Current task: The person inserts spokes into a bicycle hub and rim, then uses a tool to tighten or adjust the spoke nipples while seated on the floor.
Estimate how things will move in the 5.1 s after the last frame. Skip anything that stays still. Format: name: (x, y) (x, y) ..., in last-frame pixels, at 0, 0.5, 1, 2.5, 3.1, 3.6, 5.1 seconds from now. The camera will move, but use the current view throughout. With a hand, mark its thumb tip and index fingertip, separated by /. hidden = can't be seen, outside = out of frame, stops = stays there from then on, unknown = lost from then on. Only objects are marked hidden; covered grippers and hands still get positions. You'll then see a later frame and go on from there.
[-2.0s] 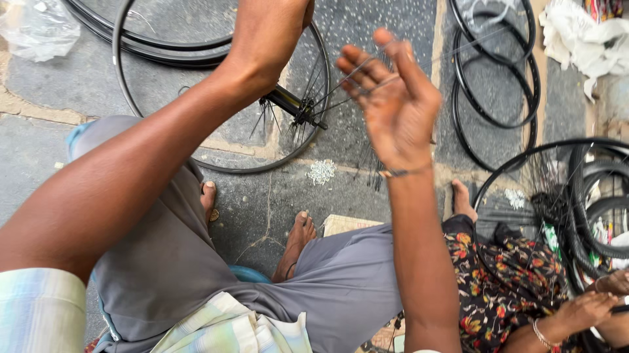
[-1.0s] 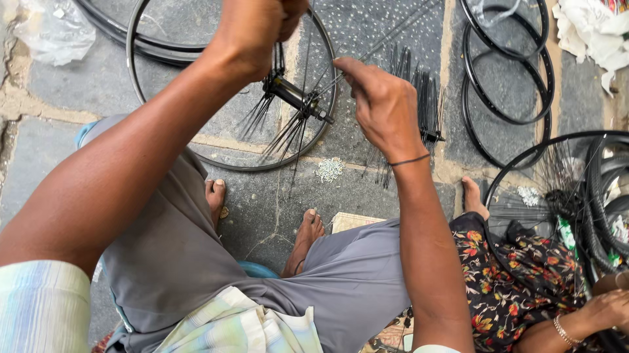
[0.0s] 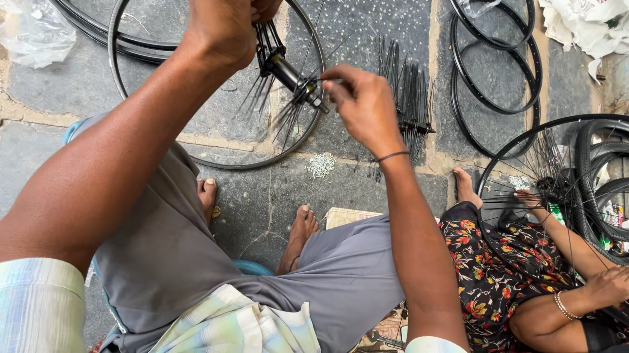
black bicycle hub with spokes: (288, 76) (289, 88) (279, 96) (362, 91) (389, 106) (372, 110) (346, 142)
black bicycle rim: (218, 67) (218, 67) (218, 67) (218, 67) (203, 47) hidden (294, 39)
left hand: outside/(247, 12) outside/(281, 31) outside/(287, 30) (212, 7)/(196, 16) (121, 55)/(121, 75) unknown
right hand: (328, 82)/(323, 71) (307, 60)/(306, 57) (323, 51)/(317, 43) (465, 38)/(433, 61) (511, 63)/(464, 86) (484, 56)/(447, 69) (414, 82)/(388, 102)

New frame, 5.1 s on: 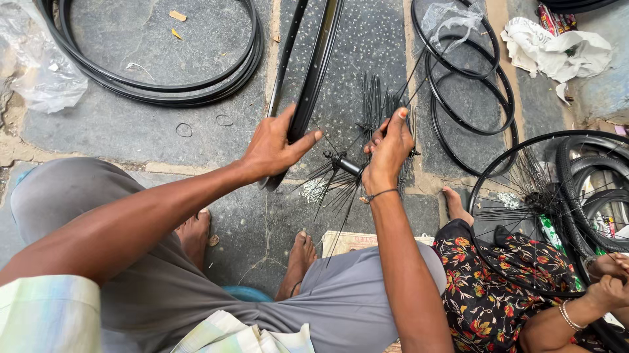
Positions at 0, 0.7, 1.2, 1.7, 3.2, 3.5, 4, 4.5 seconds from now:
black bicycle hub with spokes: (350, 168) (350, 165) (351, 167) (367, 144) (357, 154) (356, 152) (342, 166) (327, 177)
black bicycle rim: (303, 83) (279, 107) (275, 127) (287, 120) hidden (288, 134) (293, 102) (297, 111)
left hand: (319, 136)/(306, 118) (282, 87)/(272, 111) (282, 100)/(279, 122) (276, 108)/(280, 139) unknown
right hand: (407, 111)/(385, 130) (413, 111)/(390, 128) (414, 113)/(391, 129) (414, 111)/(400, 123) (419, 99)/(394, 115) (409, 98)/(387, 116) (395, 112)/(375, 130) (348, 114)/(337, 138)

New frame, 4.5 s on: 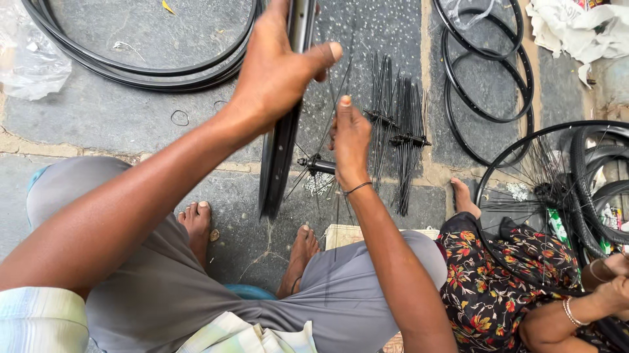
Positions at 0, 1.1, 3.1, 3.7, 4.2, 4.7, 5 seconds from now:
black bicycle hub with spokes: (324, 167) (316, 166) (317, 136) (322, 104) (323, 104) (316, 101) (322, 101)
black bicycle rim: (288, 98) (292, 101) (286, 143) (300, 107) (299, 108) (289, 108) (298, 96)
left hand: (332, 48)/(309, 6) (335, 78)/(315, 53) (350, 92)/(338, 122) (353, 70)/(341, 91) (345, 67)/(341, 81) (332, 74)/(332, 78) (323, 87)/(318, 101)
right hand: (347, 97)/(336, 124) (334, 105)/(325, 131) (364, 135)/(368, 137) (337, 198)/(337, 191) (389, 160)/(379, 173) (322, 171)/(320, 167) (320, 184)/(316, 176)

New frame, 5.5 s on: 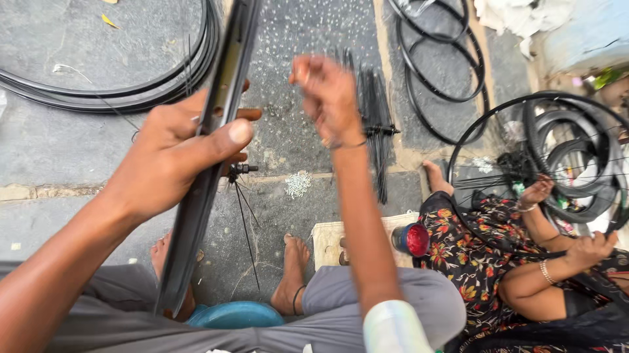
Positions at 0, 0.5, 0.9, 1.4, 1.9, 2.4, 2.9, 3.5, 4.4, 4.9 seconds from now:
black bicycle rim: (208, 152) (198, 164) (204, 160) (208, 159) (210, 163) (211, 164) (214, 170) (211, 165) (213, 165) (206, 166)
small silver spoke nipple: hidden hidden outside outside outside outside hidden hidden (254, 8) hidden
left hand: (245, 128)/(257, 111) (265, 131)/(235, 158) (272, 136)/(268, 147) (278, 135)/(275, 144) (278, 135)/(274, 143) (283, 138)/(268, 157) (291, 154)/(283, 157) (283, 141)/(266, 155) (283, 147)/(269, 158) (277, 140)/(260, 138)
right hand: (303, 76)/(297, 72) outside outside outside outside (261, 1)/outside outside outside (223, 17)/(258, 5) (311, 59)/(355, 71)

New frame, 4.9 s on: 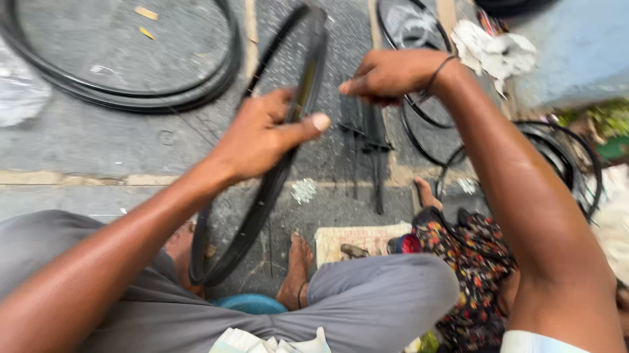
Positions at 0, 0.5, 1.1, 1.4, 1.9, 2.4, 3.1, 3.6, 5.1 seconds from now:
black bicycle hub with spokes: hidden hidden hidden hidden hidden hidden hidden (241, 132) (242, 108)
black bicycle rim: (258, 145) (253, 140) (235, 142) (236, 144) (237, 144) (238, 143) (245, 140) (249, 162) (247, 138)
small silver spoke nipple: hidden hidden outside (310, 2) (313, 8) (309, 7) hidden hidden hidden
small silver spoke nipple: hidden (338, 28) (302, 80) (305, 84) (309, 90) (331, 81) hidden hidden hidden
left hand: (325, 125)/(300, 130) (317, 108)/(292, 118) (315, 102)/(292, 126) (320, 107)/(287, 132) (320, 109)/(294, 131) (322, 109)/(297, 131) (322, 105)/(285, 132) (286, 97)/(272, 110) (276, 125)/(254, 101)
right hand: (344, 74)/(375, 88) (329, 49)/(323, 42) (312, 83)/(292, 65) (302, 87)/(328, 79) (296, 88)/(340, 86) (311, 14)/(345, 23) outside/(344, 24) (246, 172)/(246, 168) (237, 146)/(240, 142)

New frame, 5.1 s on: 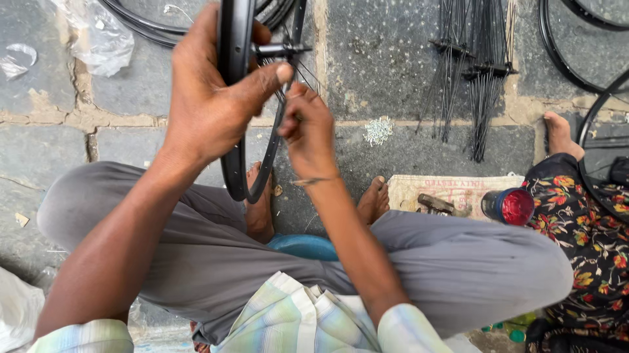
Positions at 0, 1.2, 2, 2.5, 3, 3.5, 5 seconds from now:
black bicycle hub with spokes: (273, 50) (285, 51) hidden hidden (310, 54) hidden (208, 104)
black bicycle rim: (258, 88) (255, 98) (252, 116) (258, 123) (262, 110) (239, 94) (243, 95)
left hand: (289, 68)/(261, 39) (289, 73)/(264, 22) (296, 66)/(274, 53) (301, 78)/(289, 78) (299, 63)/(289, 70) (284, 65)/(255, 26) (282, 82)/(264, 41)
right hand: (287, 97)/(291, 91) (282, 56)/(261, 50) (288, 75)/(293, 43) (395, 76)/(394, 83) (372, 146)/(380, 142) (387, 126)/(388, 129) (211, 35)/(252, 11)

